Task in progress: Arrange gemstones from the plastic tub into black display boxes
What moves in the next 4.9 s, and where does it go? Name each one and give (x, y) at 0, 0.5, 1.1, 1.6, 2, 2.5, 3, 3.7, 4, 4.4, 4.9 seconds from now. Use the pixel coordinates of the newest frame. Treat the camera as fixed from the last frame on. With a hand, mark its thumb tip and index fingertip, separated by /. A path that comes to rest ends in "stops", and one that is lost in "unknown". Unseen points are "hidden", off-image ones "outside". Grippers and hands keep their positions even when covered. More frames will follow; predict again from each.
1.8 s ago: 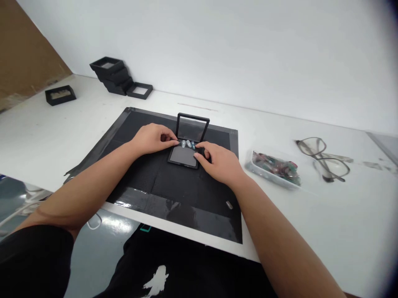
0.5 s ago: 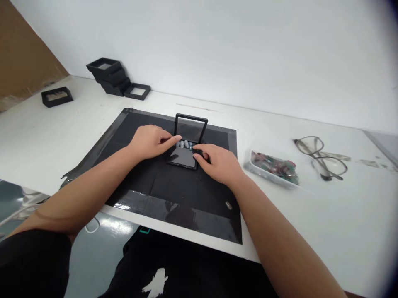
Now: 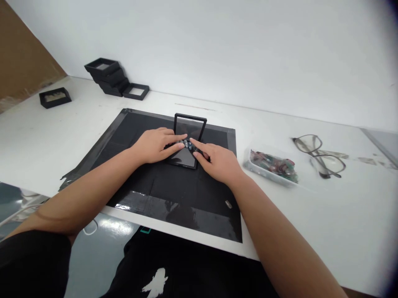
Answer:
clear plastic tub of colorful gemstones: (272, 166) (272, 166) (272, 166) (272, 166) (272, 166) (272, 166) (272, 166) (282, 168) (277, 171) (279, 175) (290, 177)
left hand: (183, 145)/(186, 137) (184, 151)/(187, 144) (181, 153)/(185, 144) (176, 144)/(182, 146) (179, 149)/(183, 144) (179, 154)/(180, 143) (182, 145)/(185, 139) (283, 172)/(258, 170) (281, 187)/(267, 182) (273, 191)/(270, 183) (286, 173)/(271, 160)
right hand: (195, 153)/(190, 140) (193, 154)/(190, 143) (196, 153)/(192, 144) (193, 153)/(188, 148) (194, 152)/(189, 151) (194, 153)/(191, 146) (201, 153)/(197, 145) (284, 163)/(278, 163) (279, 166)/(271, 165) (277, 165)/(271, 167) (299, 157)/(291, 157)

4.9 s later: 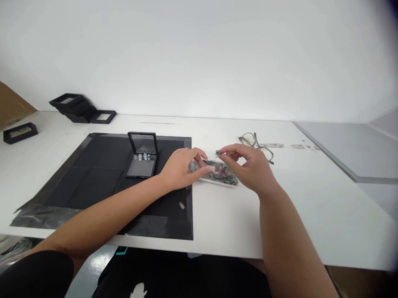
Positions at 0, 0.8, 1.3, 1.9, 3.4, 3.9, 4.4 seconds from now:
silver oval gemstone: hidden hidden hidden hidden (224, 153) (218, 171) (216, 169)
teal green gemstone: (219, 152) (215, 156) (222, 161) hidden hidden hidden hidden
left hand: (213, 170)/(207, 160) (207, 162)/(210, 159) (213, 167)/(215, 165) (209, 163)/(206, 165) (215, 167)/(219, 151) (221, 181)/(229, 167) (221, 177)/(225, 167)
right hand: (221, 155)/(220, 155) (223, 158)/(220, 159) (223, 161)/(218, 159) (217, 171)/(212, 164) (223, 154)/(222, 152) (216, 170)/(215, 170) (215, 167)/(215, 169)

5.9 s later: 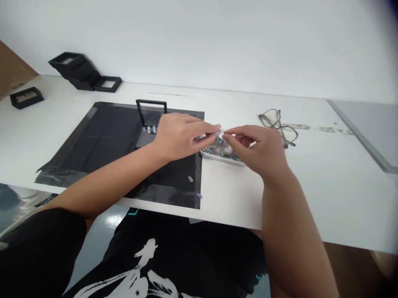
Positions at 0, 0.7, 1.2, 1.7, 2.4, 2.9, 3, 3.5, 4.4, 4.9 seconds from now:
clear plastic tub of colorful gemstones: (221, 150) (208, 144) (220, 147) stops
silver oval gemstone: (221, 133) (171, 132) (128, 131) (129, 133) (128, 141) (129, 140) (131, 139) (140, 137) (150, 136) (160, 137)
left hand: (215, 131)/(215, 130) (139, 128)/(136, 128) (135, 143)/(133, 144) (132, 146)/(132, 150) (132, 135)/(137, 140) (137, 139)/(142, 136) (138, 137)/(143, 132) (143, 144)/(147, 144) (135, 124)/(141, 119) (137, 113)/(140, 101)
right hand: (227, 137)/(224, 137) (182, 139)/(179, 131) (144, 144)/(129, 125) (146, 146)/(124, 126) (139, 151)/(128, 140) (135, 152)/(133, 136) (137, 150)/(133, 134) (139, 153)/(138, 139) (153, 144)/(152, 134) (159, 141)/(163, 137)

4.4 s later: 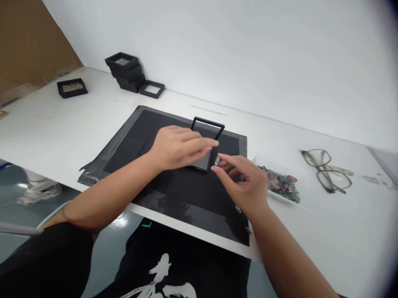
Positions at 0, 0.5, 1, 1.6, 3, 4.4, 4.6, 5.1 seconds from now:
clear plastic tub of colorful gemstones: (278, 182) (278, 182) (278, 182) (278, 182) (278, 182) (271, 181) stops
silver oval gemstone: (217, 161) (208, 155) (209, 154) (207, 152) (209, 152) stops
left hand: (207, 147)/(214, 142) (194, 128)/(194, 115) (194, 137)/(197, 126) (194, 147)/(197, 134) (196, 152)/(196, 137) (251, 197)/(261, 180) (245, 194)/(258, 182) (246, 197)/(255, 186)
right hand: (214, 167)/(215, 157) (206, 159)/(207, 154) (210, 158)/(208, 149) (210, 159)/(207, 152) (211, 160)/(210, 155) (267, 176)/(261, 175) (278, 176)/(272, 177) (276, 187)/(270, 181)

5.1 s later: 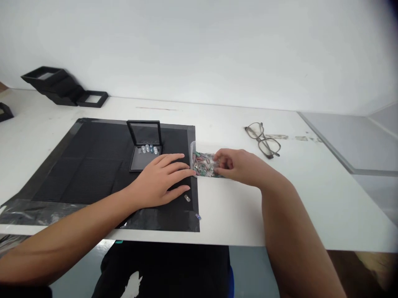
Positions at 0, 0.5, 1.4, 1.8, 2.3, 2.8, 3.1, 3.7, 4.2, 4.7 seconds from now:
small pale blue gemstone: hidden hidden hidden hidden hidden hidden hidden hidden (181, 191) (139, 177)
left hand: (187, 186)/(195, 173) (186, 192)/(196, 173) (184, 194)/(196, 176) (184, 193)/(196, 175) (185, 195)/(196, 177) (184, 191)/(192, 184) (180, 186)/(189, 175) (186, 191)/(191, 185) (180, 192)/(174, 191) (140, 181)/(133, 181)
right hand: (219, 168)/(215, 164) (213, 170)/(205, 173) (214, 151)/(208, 150) (212, 155)/(210, 153) (212, 154)/(209, 152) (218, 145)/(211, 137) (220, 150)/(197, 140) (181, 192)/(188, 217) (192, 171)/(173, 166) (189, 175)/(184, 158)

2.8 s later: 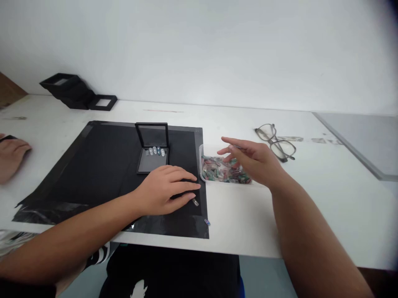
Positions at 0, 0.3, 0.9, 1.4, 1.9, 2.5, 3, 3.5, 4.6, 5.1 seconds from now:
clear plastic tub of colorful gemstones: (225, 168) (225, 168) (225, 168) (225, 168) (225, 168) (228, 160) (233, 162) stops
small pale blue gemstone: hidden hidden hidden (191, 196) (148, 181) (128, 197) (152, 191) (153, 182) (141, 159) (141, 163)
left hand: (192, 195)/(200, 188) (189, 190)/(198, 179) (196, 196)/(201, 189) (190, 196)/(184, 195) (150, 185)/(142, 184) (131, 197)/(128, 195) (149, 195)/(154, 190) (151, 188)/(157, 177) (142, 164)/(141, 157) (143, 171)/(145, 160)
right hand: (228, 148)/(220, 140) (231, 153)/(206, 143) (190, 196)/(198, 224) (202, 175)/(182, 169) (198, 179)/(192, 161) (213, 159)/(210, 151) (160, 188)/(155, 185) (152, 188)/(159, 195) (166, 172)/(167, 180) (162, 180)/(163, 188)

